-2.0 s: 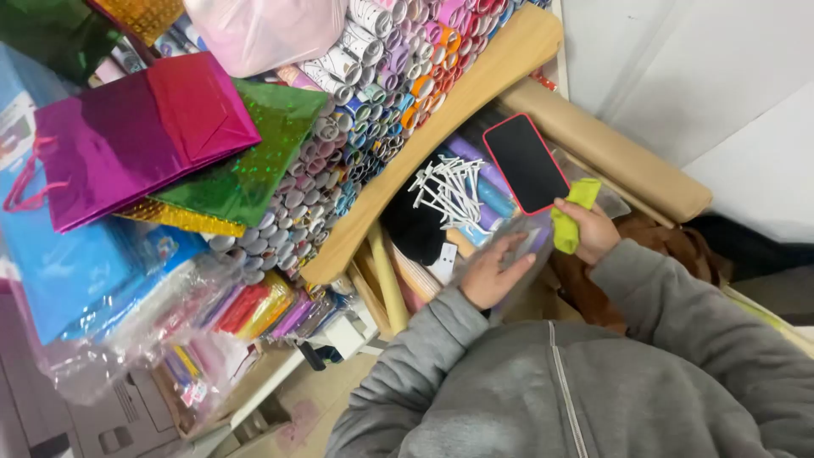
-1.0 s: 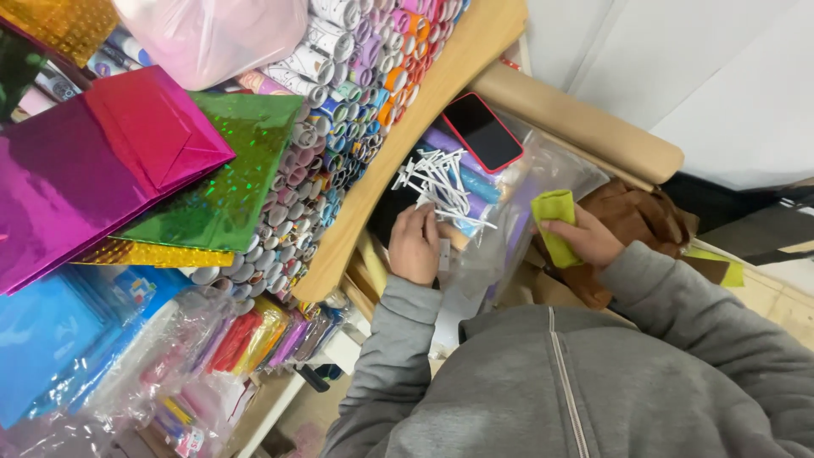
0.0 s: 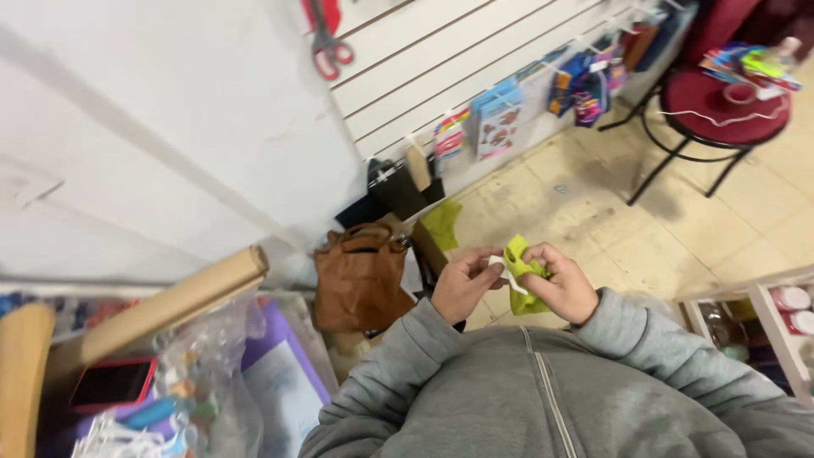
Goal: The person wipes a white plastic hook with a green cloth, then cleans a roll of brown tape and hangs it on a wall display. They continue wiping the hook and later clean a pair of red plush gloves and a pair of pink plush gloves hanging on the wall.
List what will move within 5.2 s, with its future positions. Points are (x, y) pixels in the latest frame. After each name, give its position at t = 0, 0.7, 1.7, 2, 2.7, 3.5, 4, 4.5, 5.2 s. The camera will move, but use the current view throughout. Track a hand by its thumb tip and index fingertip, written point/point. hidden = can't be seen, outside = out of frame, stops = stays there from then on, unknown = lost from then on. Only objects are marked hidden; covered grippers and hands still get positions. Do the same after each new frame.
green cloth: (523, 274) (567, 294) (593, 391) (660, 453) outside (623, 448) outside outside outside
white plastic hook: (505, 272) (542, 293) (562, 382) (624, 435) outside (626, 452) (618, 455) (641, 426) (657, 401)
left hand: (497, 268)/(502, 254) (541, 276)/(553, 267) (579, 360)/(597, 353) (621, 421)/(639, 411) (659, 454)/(664, 445) (643, 422)/(625, 423) (651, 437)/(632, 436) (667, 396)/(661, 405) (669, 381)/(653, 363)
right hand: (525, 279)/(523, 263) (569, 295)/(583, 277) (579, 397)/(606, 376) outside/(679, 449) outside (618, 445)/(650, 430) (609, 447)/(624, 429) (644, 455)/(619, 441) (623, 439)/(600, 436)

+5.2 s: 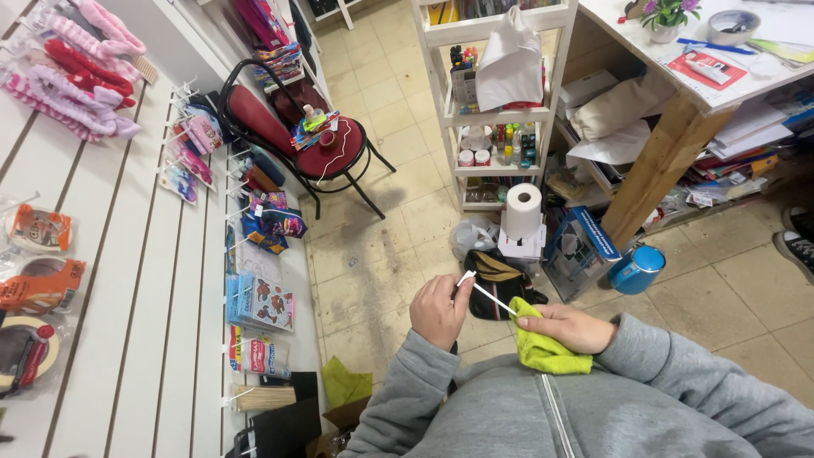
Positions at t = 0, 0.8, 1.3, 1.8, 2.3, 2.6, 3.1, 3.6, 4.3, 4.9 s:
green cloth: (547, 343) (544, 340) (552, 301) (569, 295) (575, 295) (547, 293) (564, 290) (555, 301) (572, 276) (540, 319)
white plastic hook: (486, 293) (489, 291) (501, 288) (523, 318) (525, 315) (514, 311) (527, 321) (523, 320) (494, 282) (513, 304)
left hand: (472, 281)/(460, 285) (471, 280)/(459, 280) (502, 305)/(487, 299) (525, 334)/(526, 321) (521, 327)/(519, 309) (515, 318)/(513, 302) (525, 327)/(526, 316) (525, 324)/(524, 312) (497, 299)/(485, 283) (508, 308)/(504, 281)
right hand: (521, 320)/(520, 336) (522, 312)/(519, 324) (553, 280)/(543, 288) (578, 278)/(567, 284) (591, 274)/(571, 277) (557, 281)/(543, 280) (570, 274)/(554, 266) (557, 284)/(548, 282) (585, 253)/(565, 255) (530, 297)/(519, 300)

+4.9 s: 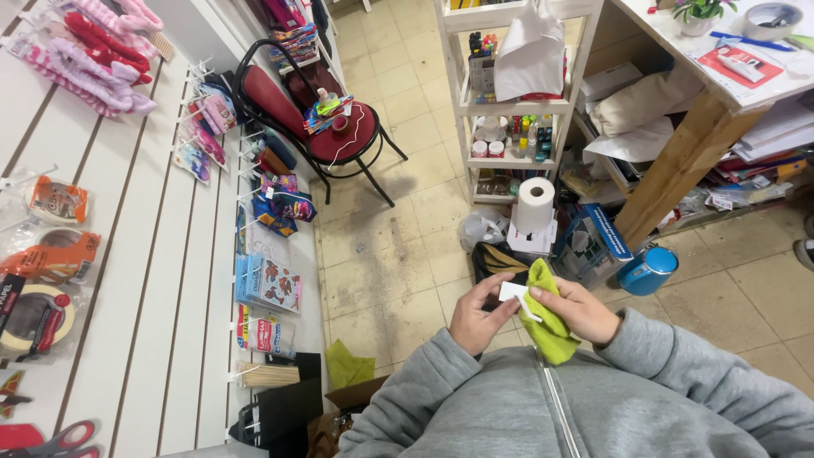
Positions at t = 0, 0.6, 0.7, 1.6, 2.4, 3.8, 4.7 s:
green cloth: (547, 316) (541, 309) (540, 316) (550, 280) (553, 294) (551, 323) (564, 303)
white plastic hook: (520, 299) (513, 303) (520, 313) (499, 307) (544, 310) (532, 336) (535, 316)
left hand: (515, 303)/(512, 276) (500, 289)/(500, 276) (504, 293)/(506, 284) (490, 289)/(491, 278) (521, 309)/(523, 293) (523, 315)/(523, 301) (506, 305)/(501, 296)
right hand: (538, 293)/(527, 295) (527, 300)/(523, 274) (525, 310)/(520, 291) (556, 257)/(541, 245) (547, 284)/(546, 271) (543, 308)/(525, 299) (559, 282)/(540, 290)

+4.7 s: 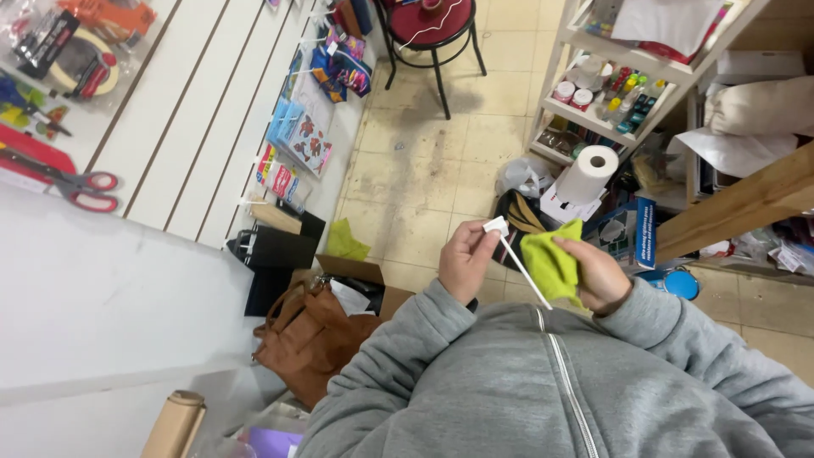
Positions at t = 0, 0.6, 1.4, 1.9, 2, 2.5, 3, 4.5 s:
green cloth: (552, 262) (453, 233) (355, 130) (372, 51) (373, 52) outside outside outside
white plastic hook: (515, 257) (412, 189) (336, 135) (328, 64) (329, 59) (275, 9) outside outside
left hand: (494, 236)/(495, 226) (403, 181)/(397, 173) (303, 119)/(301, 120) (303, 51)/(299, 58) (306, 47)/(302, 55) (263, 14)/(267, 21) outside outside
right hand: (559, 240)/(537, 241) (444, 229)/(440, 237) (352, 132)/(343, 120) (373, 58)/(364, 58) (363, 61)/(363, 59) outside outside outside

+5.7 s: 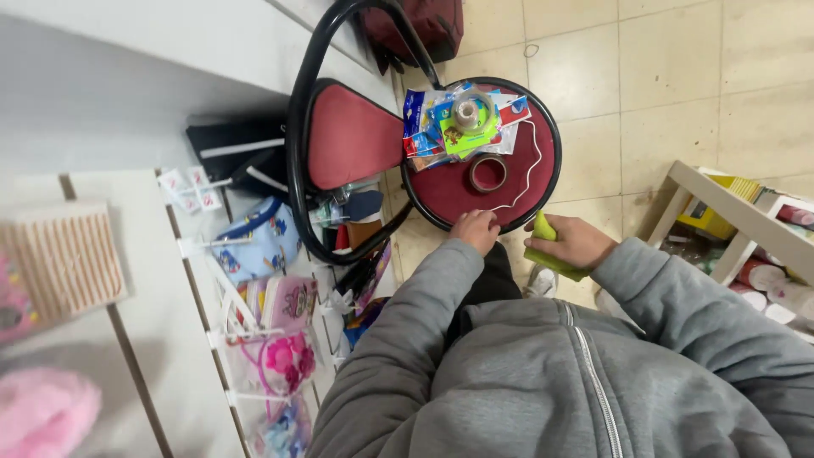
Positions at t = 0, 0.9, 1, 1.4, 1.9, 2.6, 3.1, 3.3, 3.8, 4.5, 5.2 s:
green cloth: (549, 247) (577, 241) (584, 245) (672, 293) outside outside outside outside outside outside (709, 442)
roll of brown tape: (487, 174) (497, 196) (512, 199) (647, 247) outside outside outside (796, 411) (813, 415) (754, 377) (743, 389)
left hand: (498, 226)/(494, 216) (498, 223)/(500, 219) (512, 222)/(513, 214) (618, 280)/(597, 264) outside outside outside outside/(803, 444) outside (708, 389)/(754, 357) (700, 394)/(751, 381)
right hand: (528, 244)/(529, 231) (560, 231)/(565, 224) (566, 234)/(573, 220) (668, 276)/(655, 262) outside outside outside outside outside outside (703, 442)/(738, 433)

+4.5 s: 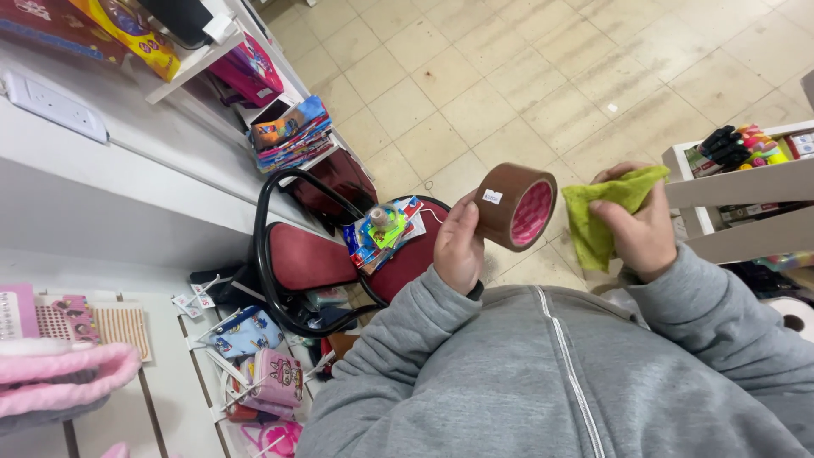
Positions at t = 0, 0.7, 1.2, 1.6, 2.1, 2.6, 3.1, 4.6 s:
green cloth: (603, 210) (528, 256) (564, 240) (571, 265) (573, 251) (554, 276) (583, 233) (562, 269)
roll of brown tape: (515, 206) (517, 215) (540, 215) (541, 222) (530, 242) (513, 237) (538, 233) (529, 240)
left hand: (476, 210)/(488, 188) (474, 214)/(494, 198) (514, 236)/(513, 207) (486, 216)/(518, 204) (522, 275)/(508, 196) (501, 234)/(508, 204) (533, 272)/(538, 222) (524, 268)/(512, 197)
right hand: (597, 206)/(617, 176) (537, 265)/(522, 233) (544, 267)/(531, 221) (544, 277)/(532, 249) (557, 285)/(530, 242) (537, 283)/(525, 261) (550, 260)/(531, 218) (536, 294)/(519, 265)

